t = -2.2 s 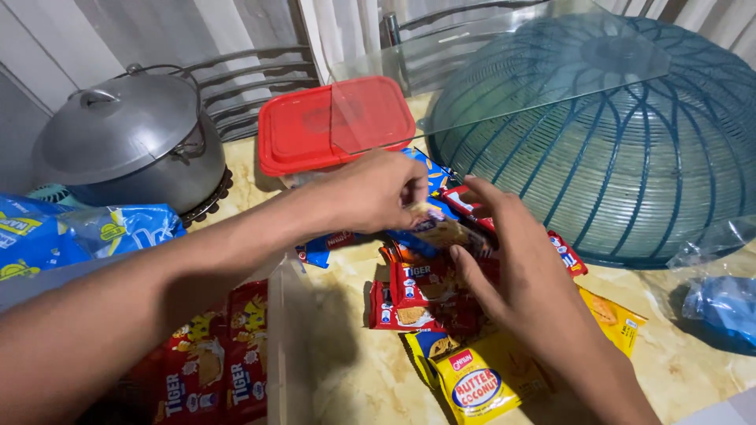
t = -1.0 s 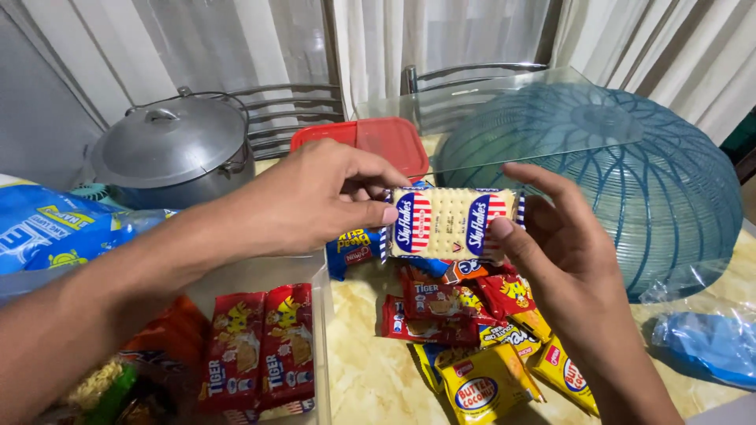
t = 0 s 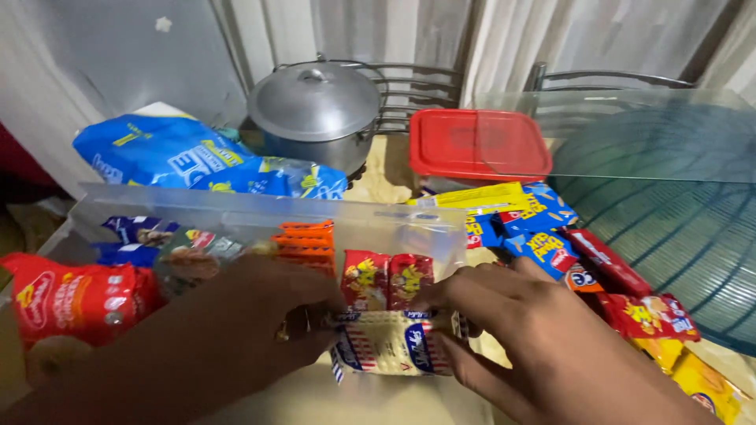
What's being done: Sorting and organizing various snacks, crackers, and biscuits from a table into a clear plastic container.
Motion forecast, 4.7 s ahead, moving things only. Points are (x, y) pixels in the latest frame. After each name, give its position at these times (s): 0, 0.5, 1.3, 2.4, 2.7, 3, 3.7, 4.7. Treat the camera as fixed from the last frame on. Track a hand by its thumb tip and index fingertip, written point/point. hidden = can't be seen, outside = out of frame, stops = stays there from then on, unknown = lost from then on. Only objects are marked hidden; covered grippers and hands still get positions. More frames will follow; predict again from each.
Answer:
SkyFlakes cracker packet: (390, 342) (371, 365) (381, 353) (389, 372) stops
red Tiger biscuit packet: (567, 304) (567, 304) (567, 304) (567, 304) (567, 304) (567, 304) (567, 304) (599, 311)
left hand: (329, 345)/(334, 325) (328, 381)/(317, 354) (358, 366)/(338, 335) (378, 355)/(368, 334) (406, 331)/(398, 311) (456, 306)/(453, 280) (614, 312)/(613, 279) (563, 317)/(586, 282)
right hand: (440, 355)/(433, 314) (416, 375)/(409, 347) (432, 331)/(435, 335) (422, 335)/(401, 302) (435, 336)/(434, 305) (479, 321)/(483, 279) (650, 323)/(691, 236) (701, 361)/(730, 301)

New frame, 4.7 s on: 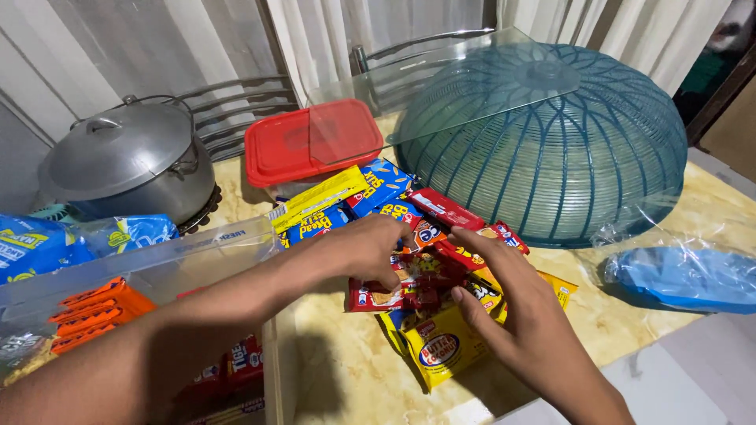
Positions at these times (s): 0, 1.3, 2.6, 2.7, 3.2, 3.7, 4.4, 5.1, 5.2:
red Tiger biscuit packet: (425, 269) (353, 243) (164, 311) (165, 320) (164, 351) (167, 354) (168, 355) (180, 368) (180, 368)
left hand: (390, 290)/(411, 246) (294, 301)/(308, 216) outside/(75, 387) outside/(59, 406) outside/(104, 404) outside/(117, 400) outside/(122, 407) (109, 374)/(100, 360) (103, 369)/(93, 340)
right hand: (458, 297)/(460, 233) (418, 245)/(425, 200) (139, 269)/(143, 242) (141, 284)/(146, 252) (125, 323)/(114, 308) (140, 343)/(132, 319) (134, 366)/(120, 341) (126, 336)/(118, 314) (146, 317)/(136, 292)

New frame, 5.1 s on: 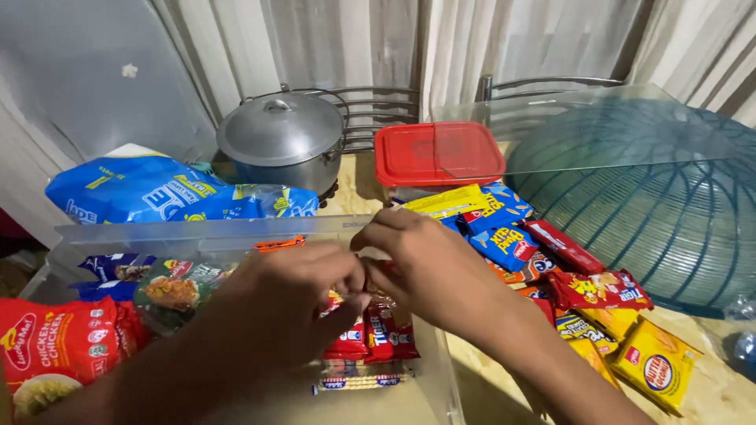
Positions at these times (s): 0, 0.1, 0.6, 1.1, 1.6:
left hand: (361, 302)/(351, 289) (376, 295)/(367, 271) (458, 270)/(451, 242) (524, 285)/(515, 262) (492, 315)/(483, 270)
right hand: (366, 276)/(361, 257) (388, 265)/(382, 243) (508, 251)/(506, 219) (594, 279)/(590, 248) (577, 320)/(576, 296)

